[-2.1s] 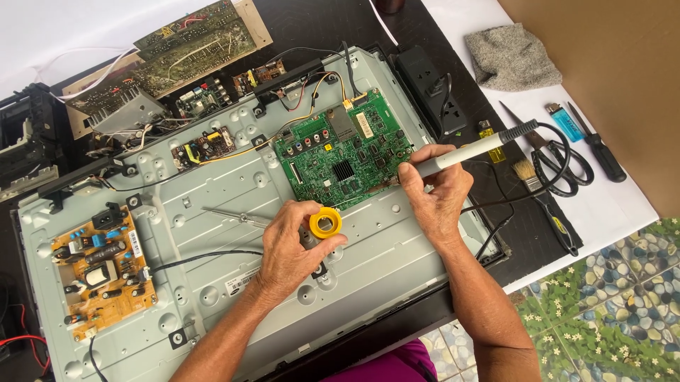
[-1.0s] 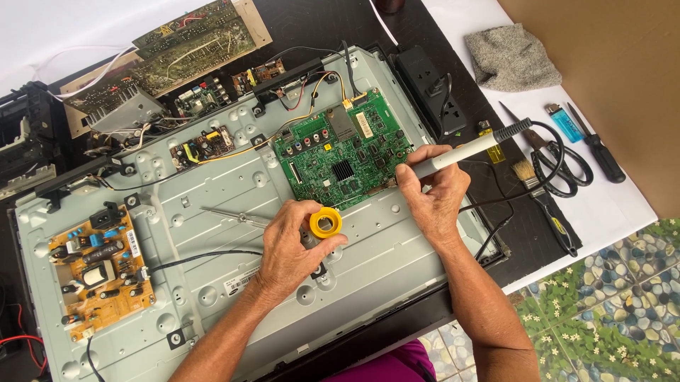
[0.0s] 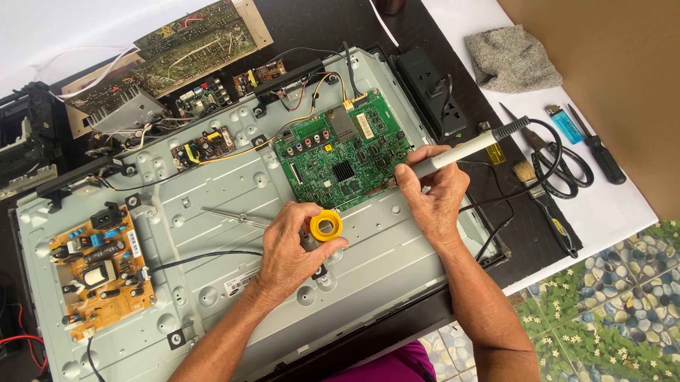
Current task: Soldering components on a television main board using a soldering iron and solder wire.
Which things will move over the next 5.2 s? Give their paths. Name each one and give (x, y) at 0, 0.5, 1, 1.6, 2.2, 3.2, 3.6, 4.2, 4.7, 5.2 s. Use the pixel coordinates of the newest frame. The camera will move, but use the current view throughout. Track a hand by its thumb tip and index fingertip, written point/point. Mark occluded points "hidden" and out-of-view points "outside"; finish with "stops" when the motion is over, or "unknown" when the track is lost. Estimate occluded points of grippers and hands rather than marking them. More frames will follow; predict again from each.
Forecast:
white and grey soldering iron: (452, 155) (452, 155) (451, 153) (450, 155) (451, 155) (438, 153) (388, 123) (382, 122) (376, 128) (380, 127)
yellow solder wire spool: (325, 225) (325, 225) (325, 226) (323, 223) (320, 220) (290, 194) (291, 178) stops
left hand: (345, 237)/(321, 209) (344, 238)/(321, 209) (344, 238)/(320, 209) (345, 236)/(317, 210) (343, 233)/(313, 208) (314, 202)/(282, 180) (314, 185)/(285, 158) stops
right hand: (400, 164)/(413, 158) (400, 165)/(413, 158) (400, 164)/(413, 156) (399, 165)/(413, 158) (398, 165)/(412, 157) (380, 145)/(387, 136) (335, 132)/(342, 125) stops

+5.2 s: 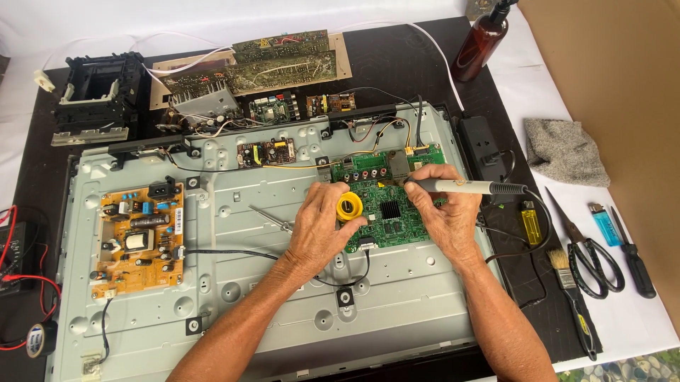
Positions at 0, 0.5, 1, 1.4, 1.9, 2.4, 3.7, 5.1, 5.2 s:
white and grey soldering iron: (452, 186) (446, 189) (456, 195) (508, 170) (522, 191) (467, 178) (437, 182) stops
right hand: (409, 181)/(416, 176) (405, 183)/(412, 178) (404, 186)/(412, 181) (444, 164)/(451, 160) (484, 159)/(489, 157) (420, 172)/(426, 172) (399, 176)/(408, 173) (396, 179)/(405, 176) (395, 179)/(404, 178)

